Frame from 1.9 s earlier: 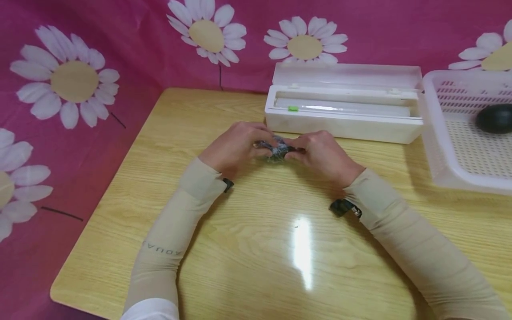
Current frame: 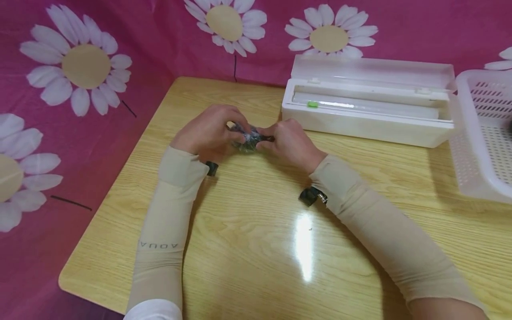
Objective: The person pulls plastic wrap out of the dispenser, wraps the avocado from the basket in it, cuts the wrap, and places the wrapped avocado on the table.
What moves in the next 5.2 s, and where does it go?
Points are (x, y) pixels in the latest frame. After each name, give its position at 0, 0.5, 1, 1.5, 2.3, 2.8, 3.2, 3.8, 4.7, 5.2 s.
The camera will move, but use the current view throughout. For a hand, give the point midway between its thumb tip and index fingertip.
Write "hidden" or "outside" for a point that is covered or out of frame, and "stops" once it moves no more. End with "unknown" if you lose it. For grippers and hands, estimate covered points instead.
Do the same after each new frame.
plastic-wrapped avocado: (247, 140) (237, 135) (228, 132) (229, 130) (232, 122) (232, 113) (232, 113) (238, 112) (235, 115) (235, 115)
left hand: (252, 140) (242, 134) (234, 130) (234, 127) (237, 123) (236, 121) (237, 120) (262, 106) (314, 111) (337, 110)
right hand: (259, 138) (248, 136) (240, 134) (256, 132) (296, 135) (307, 137) (318, 136) (373, 127) (388, 118) (390, 112)

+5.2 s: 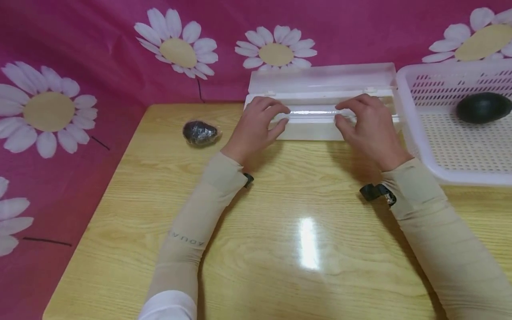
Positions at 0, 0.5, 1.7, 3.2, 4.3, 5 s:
left hand: (289, 118) (308, 111) (300, 112) (295, 114) stops
right hand: (337, 114) (339, 109) (350, 120) (347, 112) (348, 120) (358, 113)

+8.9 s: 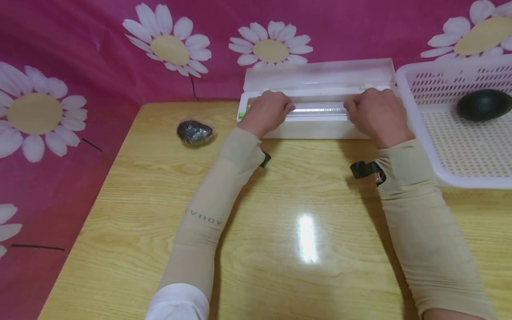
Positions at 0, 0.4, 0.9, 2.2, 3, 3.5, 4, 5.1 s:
roll of plastic wrap: (318, 109) (318, 109) (319, 109) (320, 109) (331, 108) (337, 107) (335, 107) (327, 106)
left hand: (292, 114) (294, 110) (291, 111) (287, 112) (327, 111) (324, 109) (325, 107) (321, 105)

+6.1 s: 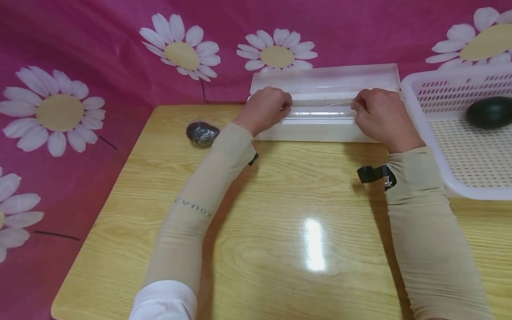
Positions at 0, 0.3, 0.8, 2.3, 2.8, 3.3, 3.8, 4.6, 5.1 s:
left hand: (292, 111) (286, 110) (283, 113) (282, 105) (285, 100) (282, 108) (269, 103) (265, 94) (262, 96)
right hand: (352, 106) (353, 105) (354, 105) (359, 99) (364, 88) (366, 85) (368, 81) (376, 72) (379, 77)

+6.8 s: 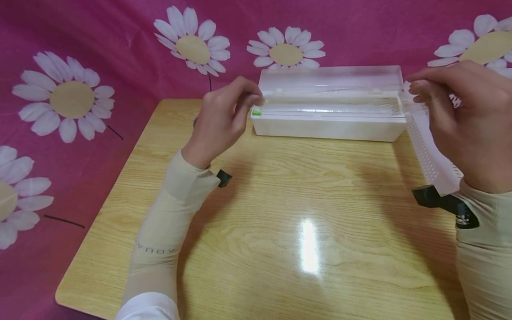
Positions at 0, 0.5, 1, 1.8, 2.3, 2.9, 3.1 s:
clear plastic wrap sheet: (333, 99) (335, 98) (331, 123) (325, 149) (321, 163) (319, 168) (318, 166)
left hand: (263, 98) (259, 100) (259, 135) (261, 168) (262, 182) (266, 190) (267, 192)

